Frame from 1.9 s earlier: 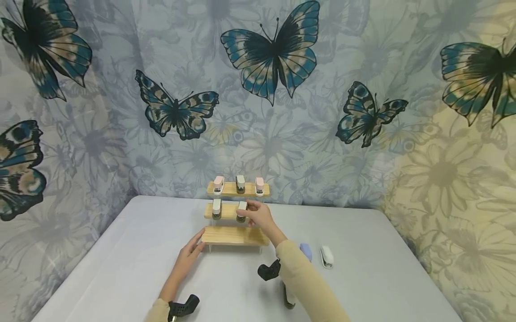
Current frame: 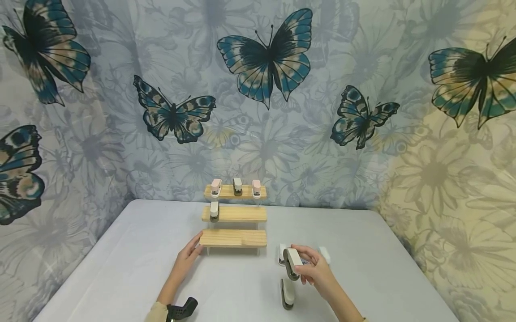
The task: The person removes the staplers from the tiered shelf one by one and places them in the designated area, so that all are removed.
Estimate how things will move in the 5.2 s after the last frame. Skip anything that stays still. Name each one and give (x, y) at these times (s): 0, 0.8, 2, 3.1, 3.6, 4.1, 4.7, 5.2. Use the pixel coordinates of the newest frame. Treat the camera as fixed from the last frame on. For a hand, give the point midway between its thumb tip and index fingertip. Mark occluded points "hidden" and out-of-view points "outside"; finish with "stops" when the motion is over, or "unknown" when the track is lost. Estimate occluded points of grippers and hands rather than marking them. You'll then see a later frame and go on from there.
cream and grey stapler: (292, 263) (309, 289) (310, 290) stops
right hand: (301, 258) (317, 284) (319, 286) (273, 229) (236, 212) (223, 209) (220, 207) (222, 211)

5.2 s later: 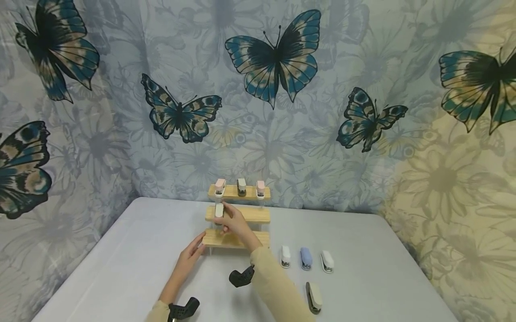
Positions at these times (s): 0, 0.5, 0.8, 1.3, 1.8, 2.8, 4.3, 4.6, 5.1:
cream and grey stapler: (219, 212) (229, 222) (235, 229) (259, 240) (289, 265) (335, 291) (338, 295) stops

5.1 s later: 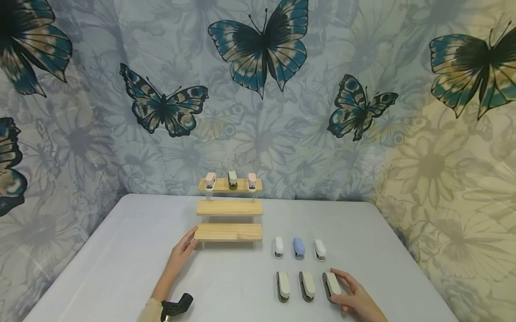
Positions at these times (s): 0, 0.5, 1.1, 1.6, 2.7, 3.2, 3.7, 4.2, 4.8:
pink stapler: (252, 182) (252, 182) (252, 182) (252, 182) (252, 182) (252, 181) (252, 183) (254, 186) (257, 199)
right hand: (340, 283) (341, 255) (297, 206) (274, 190) (263, 179) (261, 180) (262, 182) (264, 185) (267, 197)

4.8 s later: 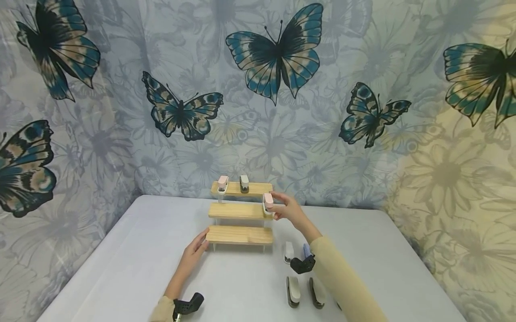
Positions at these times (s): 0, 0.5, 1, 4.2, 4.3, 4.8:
pink stapler: (268, 203) (275, 221) (287, 260) hidden hidden hidden
right hand: (278, 201) (285, 221) (295, 257) (311, 282) (309, 272) (281, 204)

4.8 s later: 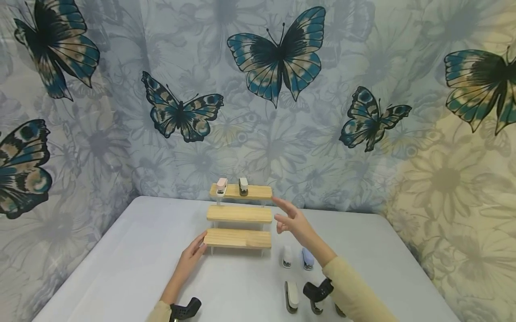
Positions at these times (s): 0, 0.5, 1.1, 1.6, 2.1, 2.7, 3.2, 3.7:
cream and grey stapler: (244, 186) (244, 186) (244, 186) (243, 186) (246, 189) (251, 202) (266, 227) (288, 256)
right hand: (281, 208) (263, 188) (253, 184) (249, 185) (252, 188) (260, 200) (276, 226) (299, 254)

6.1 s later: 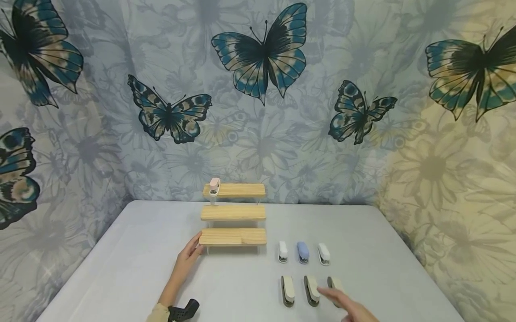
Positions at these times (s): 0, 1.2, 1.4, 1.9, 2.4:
right hand: (329, 307) (237, 186) (231, 186) (222, 186) (218, 182)

